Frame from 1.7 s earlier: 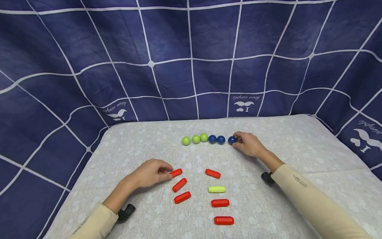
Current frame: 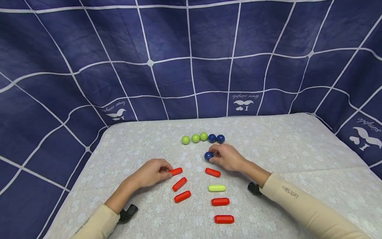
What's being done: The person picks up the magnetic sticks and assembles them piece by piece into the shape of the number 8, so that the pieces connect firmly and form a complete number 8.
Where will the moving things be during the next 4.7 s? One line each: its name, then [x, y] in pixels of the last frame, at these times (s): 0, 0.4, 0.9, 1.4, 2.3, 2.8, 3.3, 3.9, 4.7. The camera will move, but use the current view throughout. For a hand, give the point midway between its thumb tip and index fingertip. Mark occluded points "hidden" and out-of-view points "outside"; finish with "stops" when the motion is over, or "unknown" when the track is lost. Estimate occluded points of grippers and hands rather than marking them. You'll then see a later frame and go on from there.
red magnetic stick: [175, 172] [175, 171] [178, 166] [192, 157] [198, 159] stops
left hand: [169, 176] [169, 176] [172, 170] [186, 160] [193, 160] [193, 159] [183, 136] [183, 138] [185, 140]

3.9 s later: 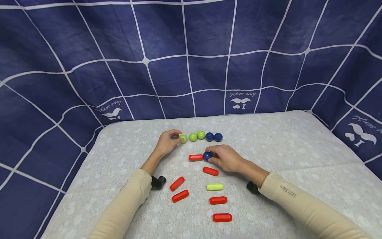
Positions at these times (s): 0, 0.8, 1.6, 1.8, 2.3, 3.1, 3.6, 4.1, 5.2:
green magnetic ball: [183, 139] [184, 140] [183, 157] stops
red magnetic stick: [177, 183] [177, 183] [177, 183] [177, 183] [177, 183] [177, 183] [178, 183] [178, 184] [183, 170]
left hand: [180, 137] [182, 139] [182, 158] [182, 157] [182, 158] [175, 166] [176, 186] [178, 187] [178, 170]

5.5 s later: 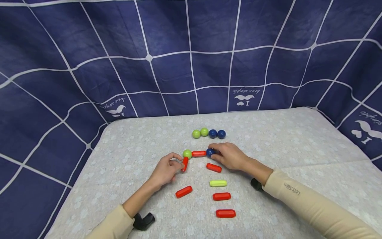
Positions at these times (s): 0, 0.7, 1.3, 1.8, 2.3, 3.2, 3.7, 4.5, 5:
green magnetic ball: [196, 134] [196, 134] [196, 134] [196, 134] [196, 134] [197, 134] [196, 135] [192, 134] [187, 152]
left hand: [180, 165] [186, 166] [185, 165] [180, 158] [187, 138] [195, 134] [195, 134] [190, 134] [184, 152]

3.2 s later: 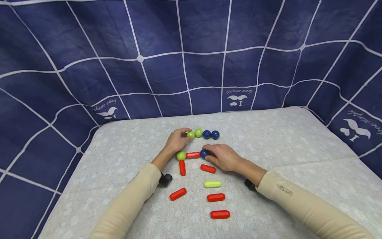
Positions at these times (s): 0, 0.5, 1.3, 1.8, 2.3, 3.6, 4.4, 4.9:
green magnetic ball: [190, 135] [190, 136] [186, 135] [181, 154] [182, 180] [183, 181] stops
left hand: [189, 135] [189, 135] [184, 135] [178, 154] [181, 183] [184, 175] stops

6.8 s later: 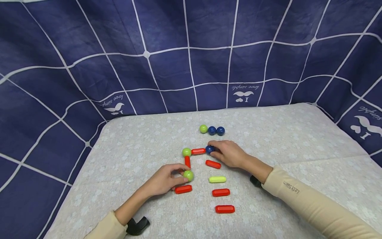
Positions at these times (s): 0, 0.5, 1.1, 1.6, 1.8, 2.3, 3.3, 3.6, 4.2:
yellow-green magnetic stick: [217, 179] [217, 179] [217, 179] [217, 179] [217, 179] [217, 179] [201, 174] stops
right hand: [207, 152] [212, 159] [213, 167] [215, 181] [215, 184] [215, 184] [200, 178] [201, 178] [211, 149]

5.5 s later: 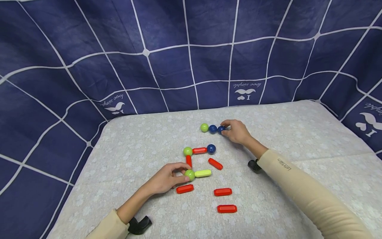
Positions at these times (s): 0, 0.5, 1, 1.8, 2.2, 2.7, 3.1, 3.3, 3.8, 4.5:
blue magnetic ball: [221, 130] [221, 131] [222, 132] [216, 163] [216, 171] stops
right hand: [220, 129] [221, 129] [221, 132] [215, 165] [214, 175] [215, 177] [215, 176] [215, 176] [214, 168] [211, 164]

